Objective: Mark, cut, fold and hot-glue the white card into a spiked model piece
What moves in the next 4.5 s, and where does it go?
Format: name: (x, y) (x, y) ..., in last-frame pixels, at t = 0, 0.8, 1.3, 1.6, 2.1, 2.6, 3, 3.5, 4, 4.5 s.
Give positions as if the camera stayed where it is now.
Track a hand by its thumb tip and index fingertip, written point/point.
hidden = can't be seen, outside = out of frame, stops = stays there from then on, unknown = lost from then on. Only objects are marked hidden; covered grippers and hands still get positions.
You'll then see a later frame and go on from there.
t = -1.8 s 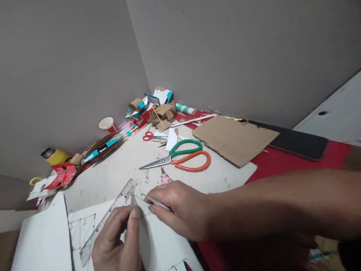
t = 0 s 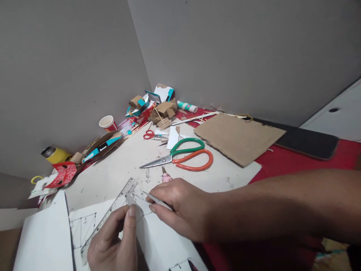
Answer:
left hand: (133, 209)/(130, 212) (139, 209)/(136, 212) (139, 210)/(136, 213) (139, 209)/(137, 213) (139, 209)/(137, 213) (141, 208)/(139, 213) (148, 208)/(142, 217) (148, 208)/(143, 219) (144, 205)/(140, 218) (131, 203)/(135, 202)
right hand: (153, 208)/(156, 213) (153, 207)/(154, 211) (153, 206)/(156, 210) (154, 206)/(157, 211) (153, 208)/(156, 211) (153, 207)/(156, 211) (151, 203)/(157, 209) (158, 206)/(163, 213) (151, 196)/(148, 188) (146, 197)/(153, 210)

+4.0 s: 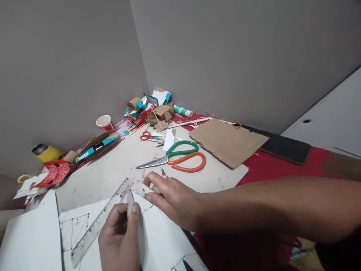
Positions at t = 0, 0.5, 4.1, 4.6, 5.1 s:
white card boat-shaped model: (161, 236) (157, 236) (155, 250) (153, 253) (154, 253)
left hand: (140, 203)/(135, 217) (127, 202)/(130, 202) unknown
right hand: (147, 195)/(144, 188) (143, 196)/(149, 209) (141, 227)/(140, 220) (141, 230)/(147, 213) (142, 222)/(147, 213)

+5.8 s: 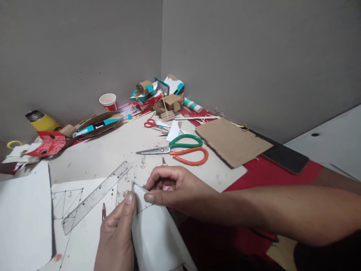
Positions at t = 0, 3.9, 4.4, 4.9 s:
right hand: (143, 202)/(151, 194) (140, 197)/(143, 194) (149, 194)/(146, 192) (148, 195)/(145, 192)

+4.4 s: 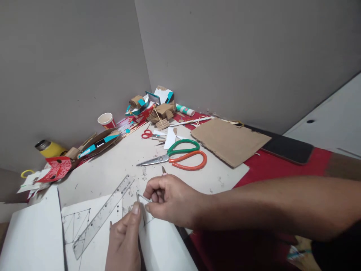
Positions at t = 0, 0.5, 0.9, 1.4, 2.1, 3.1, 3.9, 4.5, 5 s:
white card boat-shaped model: (160, 243) (159, 243) (160, 245) (161, 233) (162, 237) (155, 230) (143, 225) (124, 228) (111, 223)
left hand: (145, 202)/(147, 230) (137, 206)/(135, 208) (138, 209)/(138, 213) (141, 200)/(139, 195) (148, 209)/(147, 213) unknown
right hand: (151, 208)/(148, 206) (150, 209)/(147, 206) (152, 211)/(149, 208) (148, 196)/(148, 192) (150, 198)/(151, 200) (144, 193)/(149, 194) (139, 186)/(135, 180) (139, 176)/(158, 181) (145, 266)/(151, 245)

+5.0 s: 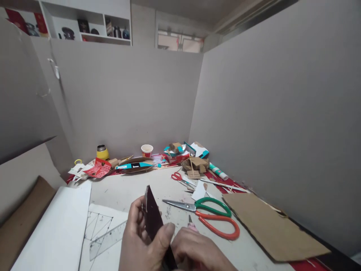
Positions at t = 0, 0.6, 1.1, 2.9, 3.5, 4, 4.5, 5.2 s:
white card boat-shaped model: (156, 226) (169, 223) (172, 228) (168, 232) (168, 232) (167, 237) (184, 262) outside
pink hot glue gun: (191, 224) (191, 224) (191, 224) (199, 252) (210, 263) (226, 230) (229, 229) (229, 229)
left hand: (170, 216)/(151, 200) (142, 193)/(142, 182) (149, 194)/(149, 191) unknown
right hand: outside (194, 229)/(191, 223) (195, 234)/(190, 226) (203, 262)/(186, 246) outside/(203, 241) (244, 240)/(222, 217) (192, 242)/(197, 248) (193, 259)/(186, 249)

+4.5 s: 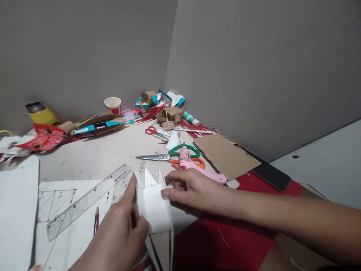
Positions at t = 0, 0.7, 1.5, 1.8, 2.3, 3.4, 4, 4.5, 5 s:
white card boat-shaped model: (156, 211) (161, 219) (160, 230) (160, 223) (157, 230) (153, 217) (147, 222) (140, 222) (141, 224)
left hand: (140, 217)/(134, 174) (137, 211)/(144, 213) (138, 214)/(144, 219) (136, 214)/(142, 219) (137, 214)/(144, 216) (122, 178)/(119, 174) (131, 182)/(123, 167) (129, 176)/(134, 171) (125, 171)/(131, 168)
right hand: (163, 192)/(167, 193) (163, 204)/(157, 197) (160, 209)/(156, 210) (152, 197)/(153, 197) (157, 207)/(153, 208) (149, 190)/(149, 189) (148, 197)/(143, 191) (140, 192)/(146, 200) (140, 189)/(140, 194)

